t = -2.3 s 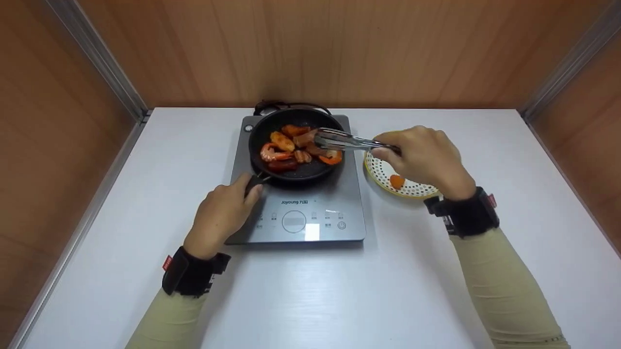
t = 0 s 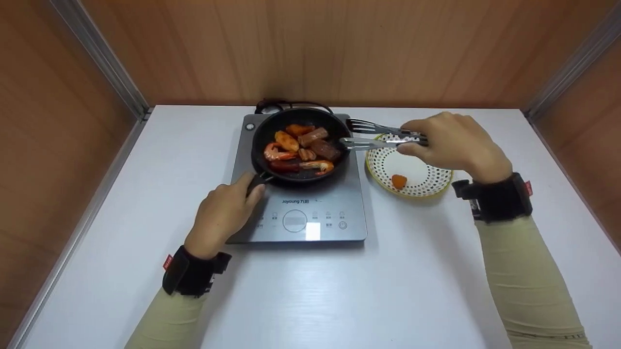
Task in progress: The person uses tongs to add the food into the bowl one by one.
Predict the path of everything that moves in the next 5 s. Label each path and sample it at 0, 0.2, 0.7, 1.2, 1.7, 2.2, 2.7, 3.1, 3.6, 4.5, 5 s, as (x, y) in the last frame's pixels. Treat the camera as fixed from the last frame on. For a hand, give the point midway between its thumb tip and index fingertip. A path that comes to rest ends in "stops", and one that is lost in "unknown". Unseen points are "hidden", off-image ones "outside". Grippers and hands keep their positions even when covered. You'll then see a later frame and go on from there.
metal tongs: (385, 137) (410, 150) (429, 171) (435, 178) (433, 176) (431, 175) (430, 172) (417, 163) (398, 157) (339, 162) (325, 165)
small orange food piece: (399, 181) (399, 181) (399, 181) (399, 181) (401, 173) (402, 171) (401, 168) (386, 156) (367, 148) (307, 161) (292, 169)
right hand: (395, 145) (420, 158) (437, 179) (440, 186) (439, 183) (438, 182) (438, 179) (428, 170) (409, 166) (352, 168) (337, 170)

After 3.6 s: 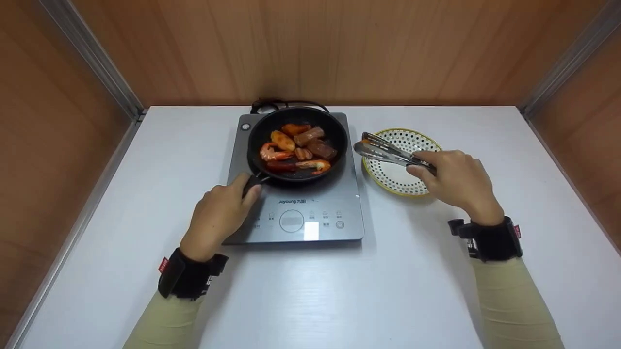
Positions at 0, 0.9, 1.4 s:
metal tongs: (394, 155) (335, 161) (322, 164)
small orange food piece: (363, 146) (303, 160) (288, 168)
right hand: (405, 164) (348, 167) (334, 169)

